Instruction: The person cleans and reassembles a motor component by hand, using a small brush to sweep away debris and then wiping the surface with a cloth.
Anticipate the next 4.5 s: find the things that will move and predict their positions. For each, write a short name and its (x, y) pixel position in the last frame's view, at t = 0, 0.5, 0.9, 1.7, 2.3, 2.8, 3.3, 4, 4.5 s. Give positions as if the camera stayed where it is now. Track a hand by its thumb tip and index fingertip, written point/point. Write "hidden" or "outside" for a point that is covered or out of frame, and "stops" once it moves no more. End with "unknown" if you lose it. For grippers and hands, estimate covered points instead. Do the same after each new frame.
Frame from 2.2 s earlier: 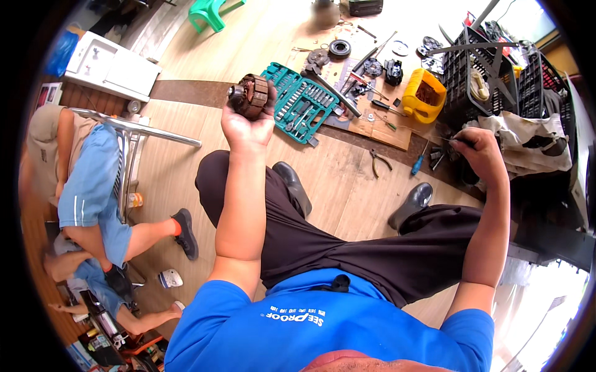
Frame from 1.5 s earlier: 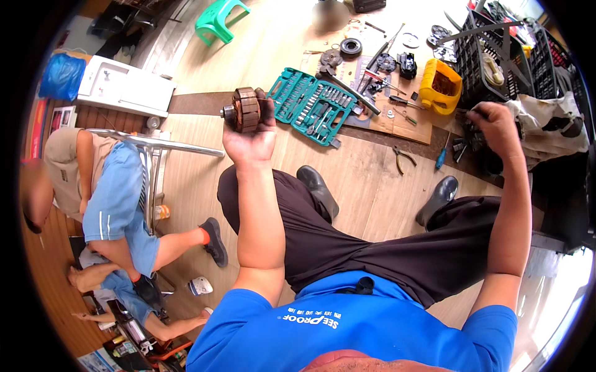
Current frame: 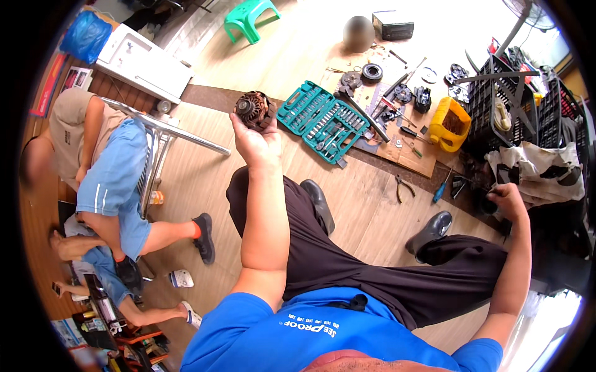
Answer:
copper-wound motor rotor: (253, 110) (301, 107) (351, 131) (358, 148) (326, 128) (327, 132) (335, 139) (276, 113) (281, 114)
left hand: (229, 115)/(242, 100) (275, 107)/(290, 94) (326, 122)/(346, 113) (338, 130)/(359, 126) (305, 118)/(321, 113) (308, 121)/(332, 114) (313, 120)/(332, 115) (256, 108)/(262, 102) (261, 111)/(275, 99)
right hand: (492, 196)/(494, 195) (477, 177)/(480, 148) (373, 158)/(371, 156) (416, 144)/(412, 143) (387, 207)/(392, 206) (444, 149)/(444, 149) (475, 131)/(476, 128) (426, 203)/(430, 198) (526, 235)/(532, 229)

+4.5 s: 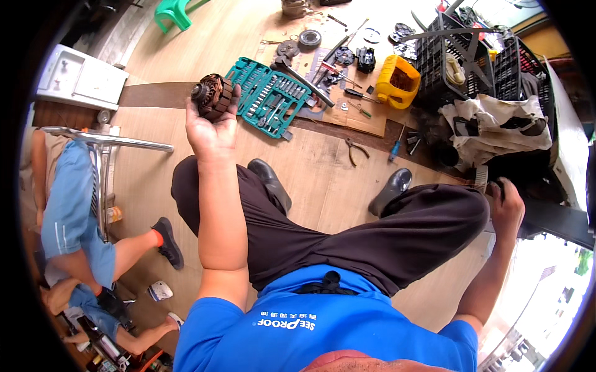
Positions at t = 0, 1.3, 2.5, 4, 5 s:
copper-wound motor rotor: (212, 96) (289, 104) (313, 127) (324, 140) (303, 131)
left hand: (191, 97)/(204, 82) (266, 96)/(286, 86) (294, 110)/(317, 107) (320, 123)/(325, 124) (298, 111)/(308, 110)
right hand: (497, 187)/(503, 181) (394, 155)/(391, 143) (349, 137)/(344, 139) (337, 157)/(342, 152) (328, 158)/(331, 154)

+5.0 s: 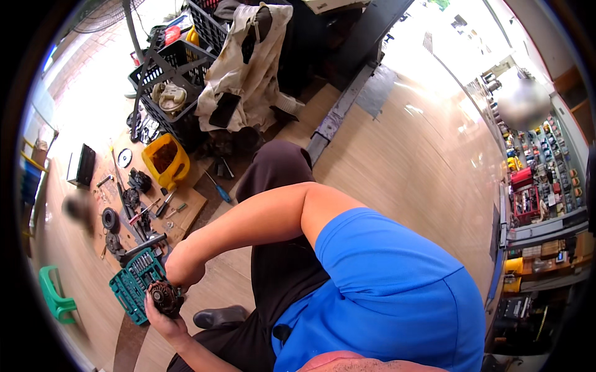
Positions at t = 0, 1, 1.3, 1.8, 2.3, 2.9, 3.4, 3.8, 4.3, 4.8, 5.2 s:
copper-wound motor rotor: (165, 298) (160, 292) (159, 293) (150, 301) (144, 299) (143, 294) (148, 296) (149, 294) (147, 297) (148, 295) (146, 300)
long thin copper wire strand: hidden hidden hidden (177, 295) (169, 301) (173, 299) (168, 301) (164, 304) (166, 305) (167, 308) (171, 305)
left hand: (148, 297)/(149, 285) (147, 299)/(147, 286) (145, 300)/(148, 285) (139, 312)/(138, 293) (136, 315)/(132, 294) (132, 312)/(131, 289) (135, 307)/(135, 290) (137, 307)/(137, 291) (142, 308)/(134, 292) (145, 310)/(133, 286) (142, 309)/(133, 296)
right hand: (187, 292)/(187, 284) (184, 289)/(189, 279) (184, 288)/(188, 279) (187, 289)/(193, 281) (181, 292)/(189, 291) (195, 299)/(192, 299) (171, 294)/(179, 291) (174, 303)/(179, 304) (175, 299)/(182, 296) (175, 305)/(184, 305) (179, 299)/(188, 297)

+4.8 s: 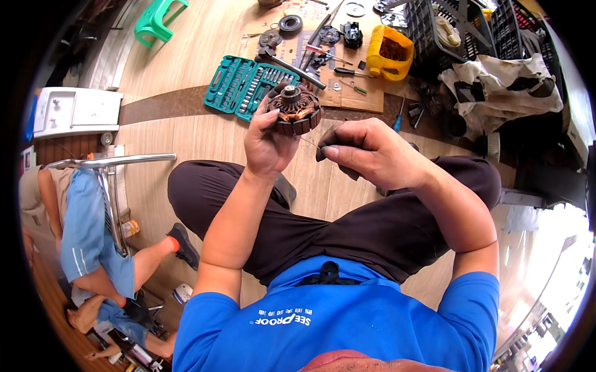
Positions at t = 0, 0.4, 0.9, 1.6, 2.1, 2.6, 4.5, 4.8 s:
copper-wound motor rotor: (294, 108) (277, 105) (266, 103) (265, 101) (275, 121) (279, 119) (305, 119) (306, 123)
long thin copper wire strand: (309, 143) (306, 142) (302, 154) (308, 184) (324, 209) (331, 205) hidden hidden
left hand: (273, 112)/(290, 84) (262, 105)/(269, 87) (247, 108)/(255, 84) (237, 108)/(254, 74) (229, 99)/(272, 79) (233, 97)/(271, 82) (282, 103)/(307, 100) (285, 103)/(311, 102)
right hand: (326, 154)/(328, 162) (324, 150)/(329, 158) (320, 174)/(329, 175) (330, 214)/(332, 204) (328, 170)/(330, 157) (325, 172)/(325, 158) unknown

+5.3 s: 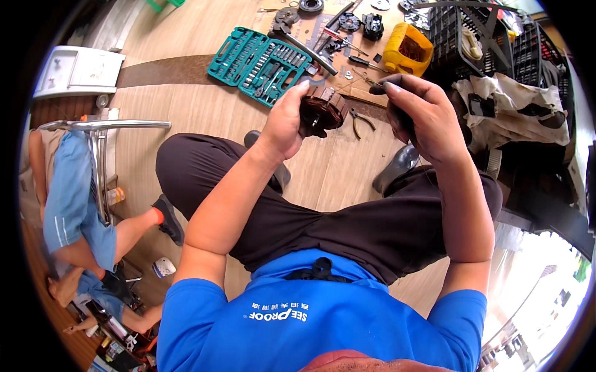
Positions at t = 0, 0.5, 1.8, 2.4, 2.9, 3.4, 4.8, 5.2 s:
copper-wound motor rotor: (322, 110) (325, 110) (316, 108) (321, 113) (320, 111) (322, 111) (299, 98) (300, 101)
dark-handled pliers: (359, 120) (359, 120) (359, 120) hidden hidden hidden (365, 113) (395, 31)
long thin copper wire strand: (352, 84) (356, 100) (360, 198) (353, 183) (350, 212) (344, 202) (334, 186) (335, 202)
left hand: (302, 83)/(329, 89) (305, 86)/(324, 87) (295, 83)/(308, 82) (304, 87)/(316, 91) (296, 91)/(313, 84) (303, 90)/(322, 87) (268, 79)/(296, 72) (272, 77)/(301, 73)
right hand: (388, 84)/(377, 89) (387, 107)/(377, 110) (335, 171)/(328, 163) (348, 127)/(352, 144) (331, 141)/(338, 118) (330, 136)/(339, 102) (369, 106)/(359, 109) (394, 54)/(383, 45)

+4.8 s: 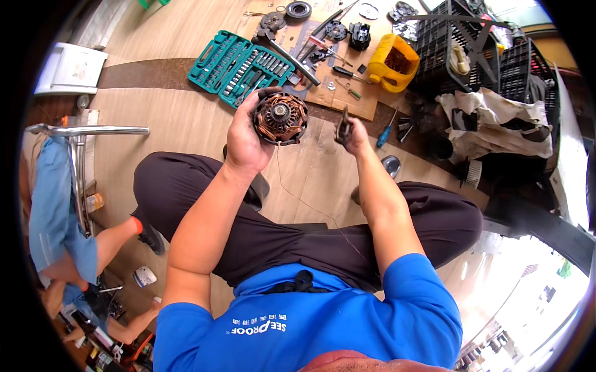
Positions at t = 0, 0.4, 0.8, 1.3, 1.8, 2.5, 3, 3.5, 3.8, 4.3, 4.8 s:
copper-wound motor rotor: (280, 118) (282, 123) (291, 134) (297, 136) (296, 136) (297, 132) (285, 114) (272, 108) (277, 106) (273, 108) (266, 111)
dark-handled pliers: (345, 125) (385, 48) (338, 135) (335, 142) (331, 143) (331, 140) (342, 113) (343, 132) hidden hidden hidden
long thin copper wire strand: (315, 209) (316, 226) (310, 231) (313, 232) (312, 231) (312, 227) (334, 207) (330, 193) (328, 181) stops
left hand: (249, 96)/(278, 89) (253, 96)/(284, 92) (267, 100)/(294, 104) (273, 100)/(304, 105) (272, 102)/(298, 107) (280, 102)/(295, 106) (262, 94)/(279, 91) (252, 95)/(264, 86) (255, 93)/(263, 82) (249, 96)/(257, 84) (243, 97)/(263, 86)
right hand: (349, 117)/(339, 121) (382, 73)/(370, 62) (363, 142)/(351, 117) (356, 143)/(345, 122) (355, 145)/(342, 123) (352, 142)/(346, 128) (347, 121)/(364, 119) (324, 73)/(322, 80) (287, 109)/(294, 102) (294, 116)/(300, 114) (290, 138)/(292, 132)

